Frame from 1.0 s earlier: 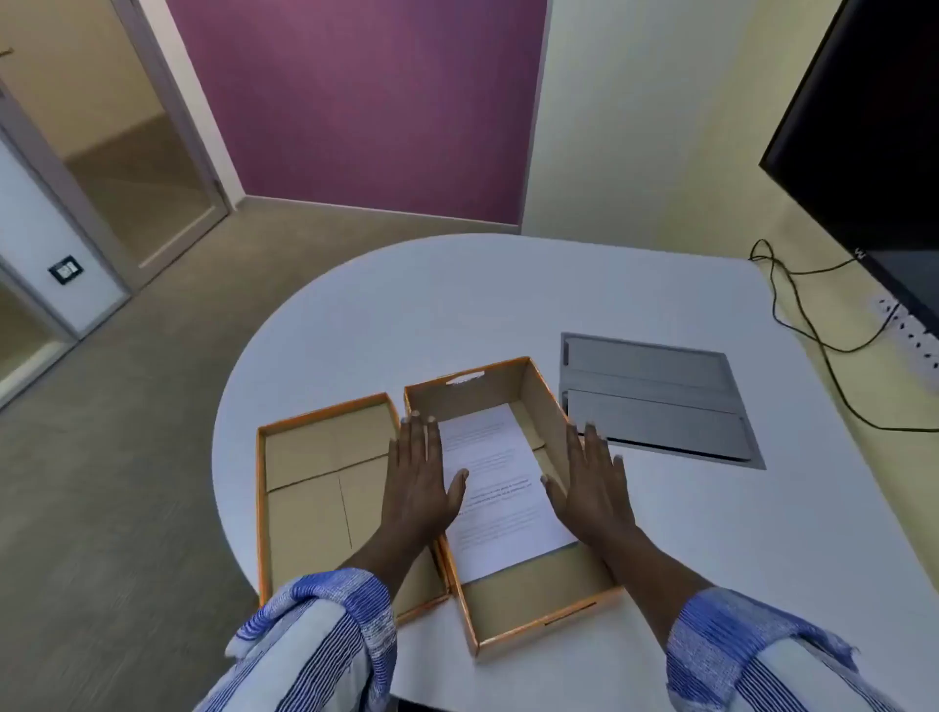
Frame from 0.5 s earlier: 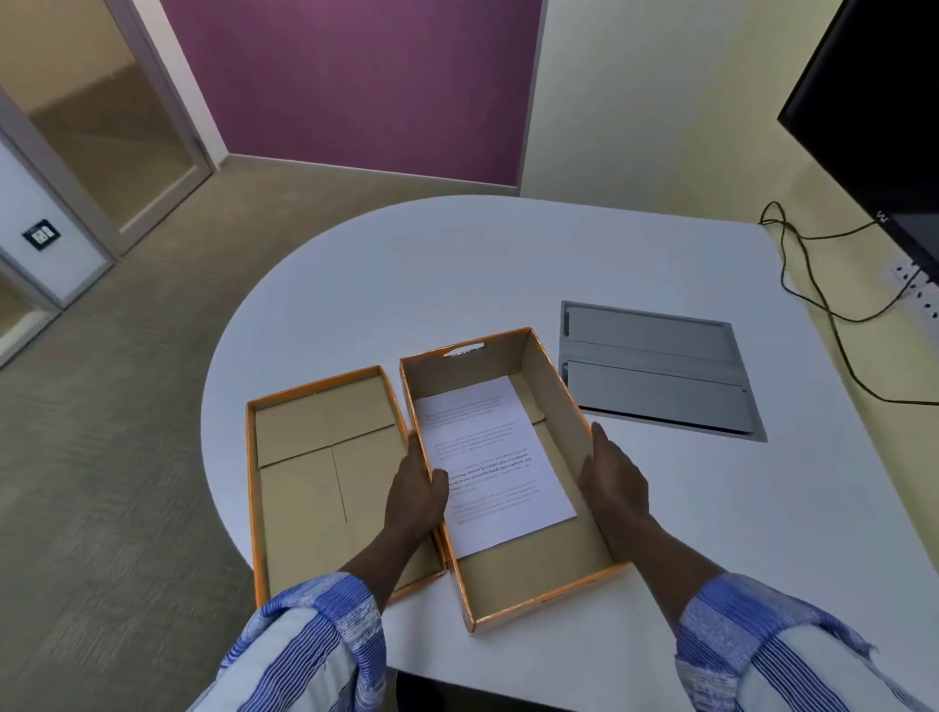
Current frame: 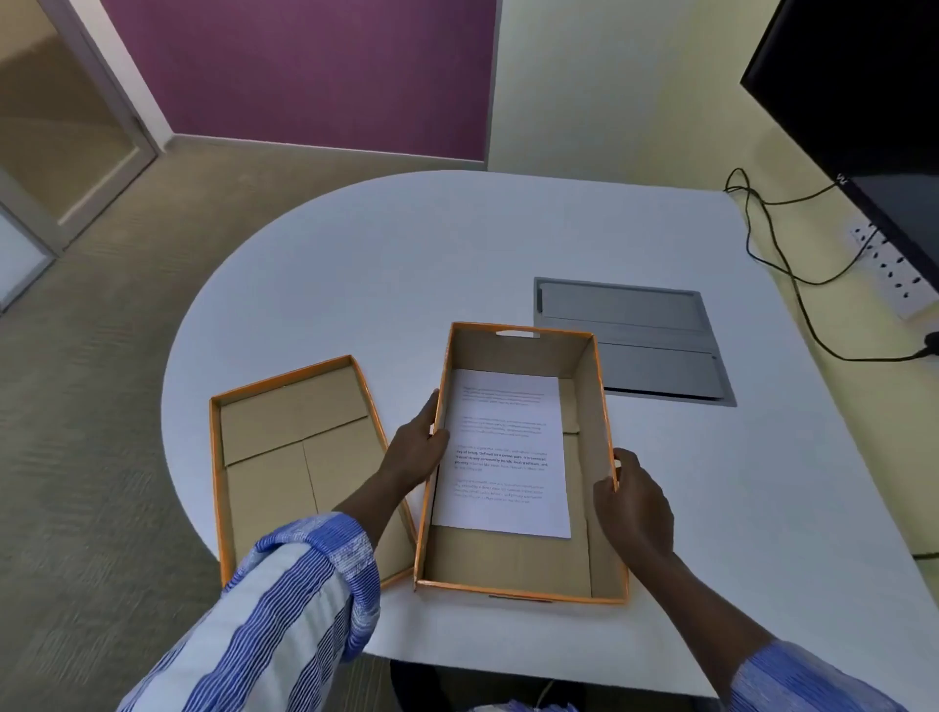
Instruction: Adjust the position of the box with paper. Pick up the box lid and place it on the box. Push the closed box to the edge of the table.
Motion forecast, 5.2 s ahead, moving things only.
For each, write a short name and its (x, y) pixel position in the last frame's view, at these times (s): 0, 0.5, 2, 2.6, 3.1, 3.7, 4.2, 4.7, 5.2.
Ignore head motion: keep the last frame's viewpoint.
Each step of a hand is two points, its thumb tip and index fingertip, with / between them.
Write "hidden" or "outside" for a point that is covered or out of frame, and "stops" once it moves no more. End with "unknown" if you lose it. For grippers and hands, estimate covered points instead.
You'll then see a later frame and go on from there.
glossy orange box lid: (304, 470) (304, 470) (307, 493) (314, 449) (378, 409) (547, 423) (533, 435) (531, 441) (529, 443)
left hand: (440, 429)/(440, 385) (461, 419)/(441, 390) (232, 505)/(201, 486) (202, 366)/(260, 395) (317, 372)/(307, 388) (475, 369)/(461, 377) (467, 379)/(442, 380) (471, 396)/(439, 397) (480, 373)/(443, 381)
right hand: (606, 481)/(615, 456) (586, 478)/(626, 444) (345, 491)/(381, 453) (260, 404)/(278, 412) (399, 357)/(398, 366) (643, 396)/(628, 397) (605, 415)/(605, 416) (597, 413)/(601, 418) (593, 388)/(599, 406)

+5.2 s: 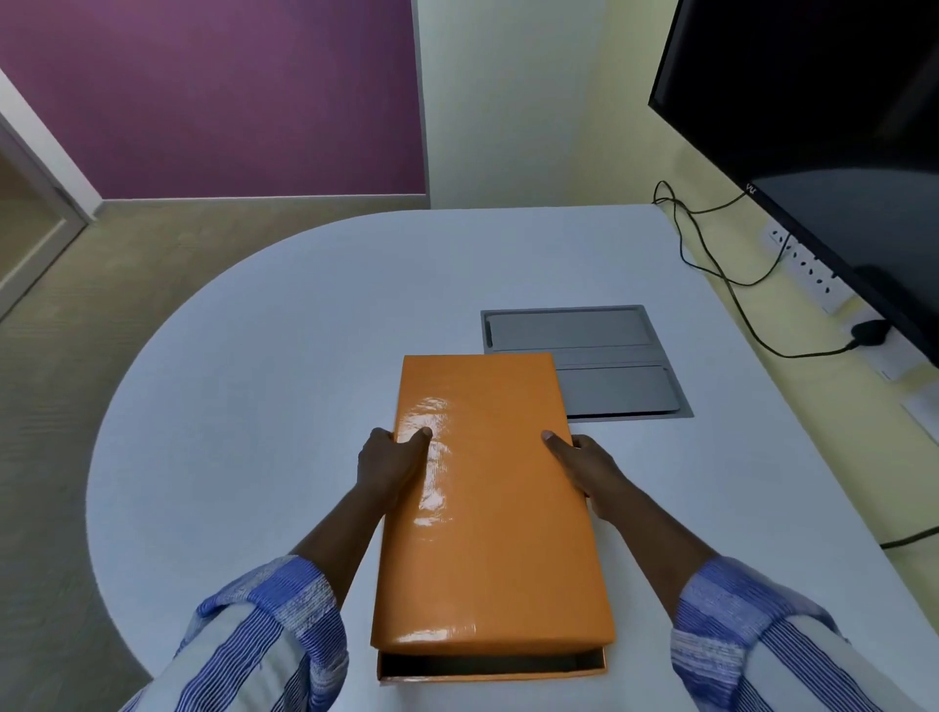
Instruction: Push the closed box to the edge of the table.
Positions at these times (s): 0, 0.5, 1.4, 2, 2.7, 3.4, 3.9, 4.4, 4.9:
orange cardboard box with paper: (490, 543) (490, 543) (493, 549) (490, 543) (490, 533) (714, 546) (780, 562) (809, 558) (879, 559)
glossy orange box lid: (487, 495) (486, 496) (492, 519) (487, 519) (489, 516) (716, 531) (783, 548) (815, 548) (894, 548)
left hand: (428, 428)/(392, 440) (428, 510)/(392, 525) (451, 629)/(410, 568) (462, 576)/(409, 508) (417, 524)/(427, 520) (648, 535)/(622, 510) (732, 558)/(685, 526) (718, 518)/(694, 502) (796, 522)/(757, 503)
right hand: (544, 428)/(555, 443) (545, 521)/(565, 515) (556, 634)/(572, 559) (516, 578)/(554, 501) (565, 515)/(574, 516) (812, 532)/(800, 542) (862, 548)/(870, 549) (743, 539)/(758, 486) (822, 540)/(830, 489)

